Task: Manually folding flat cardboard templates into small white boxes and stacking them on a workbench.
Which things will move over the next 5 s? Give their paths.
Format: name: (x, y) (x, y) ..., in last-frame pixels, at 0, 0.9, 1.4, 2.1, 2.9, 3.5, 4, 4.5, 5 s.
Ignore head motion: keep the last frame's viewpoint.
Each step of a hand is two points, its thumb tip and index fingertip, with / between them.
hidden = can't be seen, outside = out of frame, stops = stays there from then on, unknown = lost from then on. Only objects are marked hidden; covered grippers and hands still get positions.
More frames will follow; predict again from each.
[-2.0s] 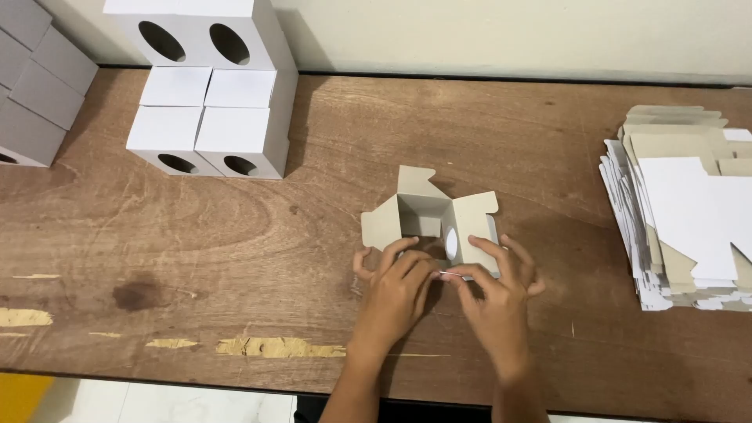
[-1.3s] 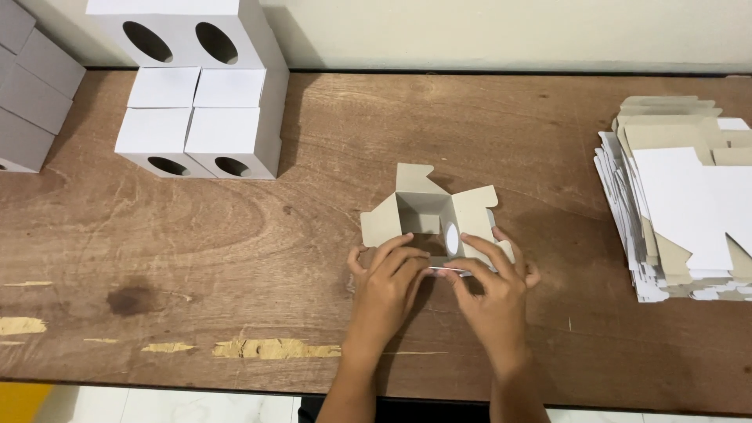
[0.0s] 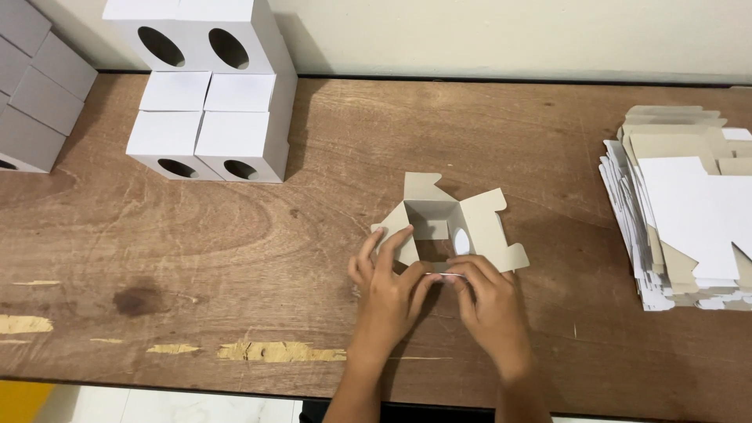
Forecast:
left hand: (437, 274)/(426, 276) (436, 276)/(425, 281) (434, 274)/(431, 275) (436, 277)/(435, 272) (425, 277)/(401, 242) (412, 275)/(430, 252) (420, 273)/(431, 240) (414, 276)/(425, 262) (424, 284)/(440, 267)
right hand: (454, 275)/(448, 275) (449, 277)/(443, 278) (443, 278)/(441, 272) (443, 280)/(444, 272) (445, 276)/(453, 273) (452, 277)/(452, 274) (469, 275)/(475, 273) (472, 272)/(456, 260) (458, 274)/(450, 266)

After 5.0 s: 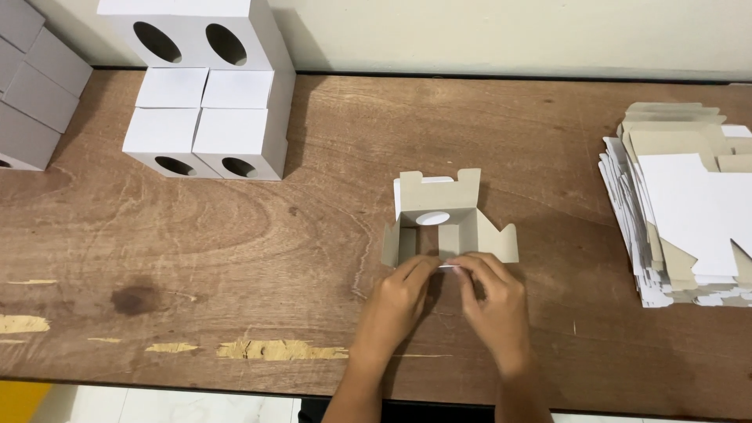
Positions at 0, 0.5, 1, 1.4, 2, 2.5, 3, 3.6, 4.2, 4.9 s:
white cardboard box with oval cutout and open flaps: (438, 233) (438, 233) (438, 233) (442, 233) (447, 233) (455, 234) (453, 235) (441, 235) (444, 231) (448, 233)
left hand: (424, 281)/(440, 263) (429, 279)/(438, 263) (426, 276)/(435, 266) (436, 271)/(434, 265) (435, 272)/(434, 267) (437, 272)/(425, 269) (430, 269)/(433, 261) (418, 269)/(433, 261) (429, 270)/(438, 264) (415, 263)/(410, 246)
right hand: (457, 270)/(449, 262) (451, 271)/(446, 265) (448, 274)/(448, 262) (456, 271)/(452, 265) (455, 272)/(451, 266) (459, 270)/(452, 269) (455, 272)/(451, 265) (452, 273)/(451, 264) (457, 268)/(451, 253) (455, 277)/(466, 267)

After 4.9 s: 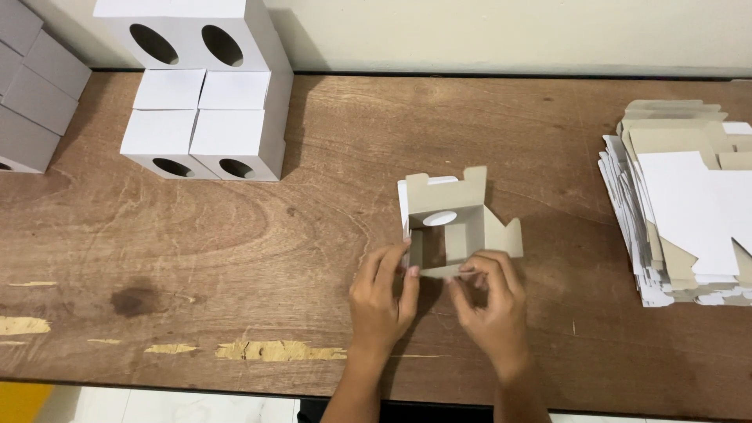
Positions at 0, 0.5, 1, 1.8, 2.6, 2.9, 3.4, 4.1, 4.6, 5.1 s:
white cardboard box with oval cutout and open flaps: (445, 234) (452, 229) (430, 228) (436, 226) stops
left hand: (412, 265)/(406, 248) (427, 272)/(434, 251) (430, 272)/(428, 262) (429, 267)/(427, 247) (431, 273)/(439, 254) (431, 274)/(436, 255) (428, 268)/(421, 277) (427, 269)/(427, 268) (429, 275)/(415, 281) (432, 271)/(423, 273)
right hand: (453, 278)/(464, 269) (482, 275)/(509, 269) (463, 266)/(453, 253) (454, 269)/(468, 245) (451, 273)/(455, 272) (447, 275)/(450, 269) (450, 273)/(451, 272) (454, 271)/(453, 269) (444, 277)/(450, 261) (448, 271)/(454, 269)

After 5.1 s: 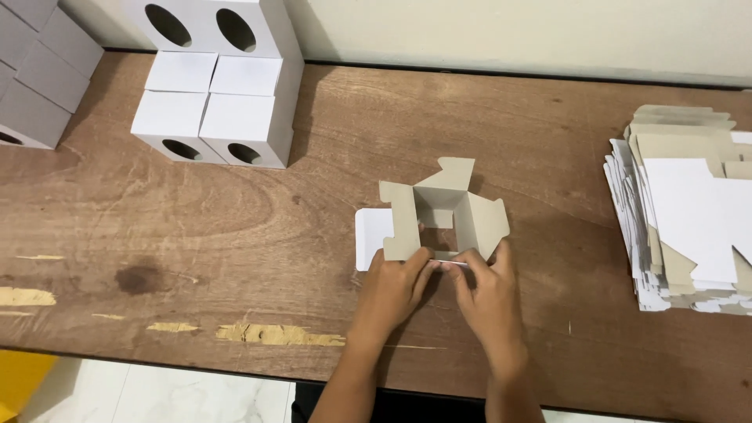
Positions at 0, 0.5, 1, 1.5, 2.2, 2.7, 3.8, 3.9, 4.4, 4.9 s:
left hand: (433, 262)/(425, 265) (435, 266)/(431, 259) (432, 264)/(430, 258) (432, 263)/(430, 257) (427, 256)/(424, 257) (423, 251)/(419, 261) (431, 251)/(421, 259) (433, 250)/(421, 258) (431, 255)/(424, 266) (421, 259)/(431, 255)

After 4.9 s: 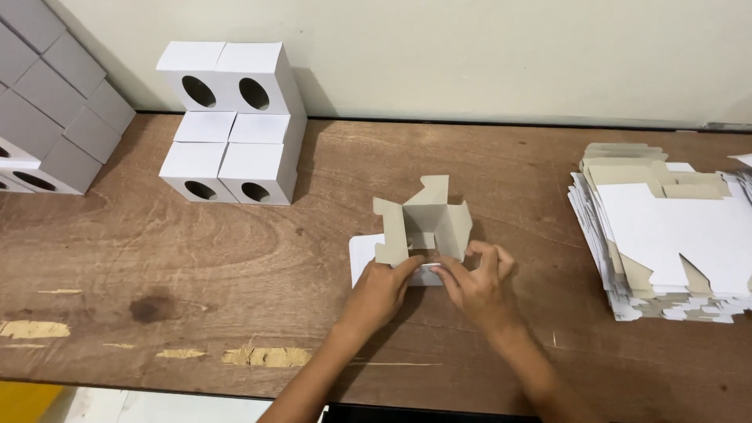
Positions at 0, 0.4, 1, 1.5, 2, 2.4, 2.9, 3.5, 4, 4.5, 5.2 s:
white cardboard box with oval cutout and open flaps: (425, 237) (436, 248) (425, 249) (424, 247) (424, 246) (423, 245) stops
left hand: (410, 274)/(419, 270) (422, 283)/(418, 283) (413, 277)/(406, 281) (406, 276)/(410, 278) (407, 275)/(410, 278) (420, 278)/(408, 275) (419, 277)/(413, 278) stops
right hand: (439, 272)/(445, 268) (433, 284)/(442, 282) (432, 291)/(439, 284) (431, 287)/(434, 284) (433, 282)/(432, 280) (430, 282)/(428, 275) (431, 288)/(435, 278) (426, 292)/(435, 278) (430, 285)/(428, 277) (426, 292)/(432, 274) (431, 284)/(432, 276)

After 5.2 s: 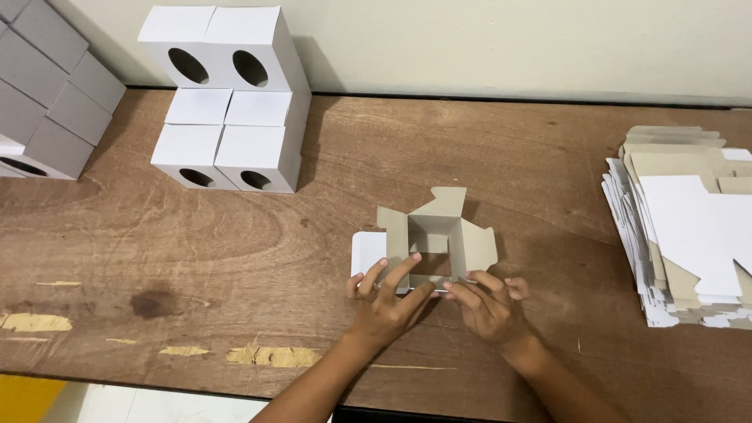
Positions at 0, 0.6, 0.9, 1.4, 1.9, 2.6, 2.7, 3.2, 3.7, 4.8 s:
white cardboard box with oval cutout and open flaps: (434, 250) (439, 251) (446, 247) (442, 257) (446, 255) (432, 257) (433, 259) (431, 265) (439, 283) (436, 285)
left hand: (441, 288)/(429, 287) (435, 297)/(402, 285) (430, 284)/(410, 268) (438, 306)/(430, 312) (435, 302)/(430, 301) (420, 283)/(421, 247) (421, 280)/(416, 242) (414, 289)/(382, 230) (433, 277)/(418, 239) (440, 294)/(407, 243)
right hand: (448, 290)/(449, 283) (437, 292)/(443, 280) (443, 291)/(438, 275) (446, 292)/(438, 297) (453, 284)/(454, 288) (443, 303)/(430, 317) (442, 314)/(448, 308) (466, 311)/(477, 300) (475, 299)/(493, 236) (469, 294)/(477, 295)

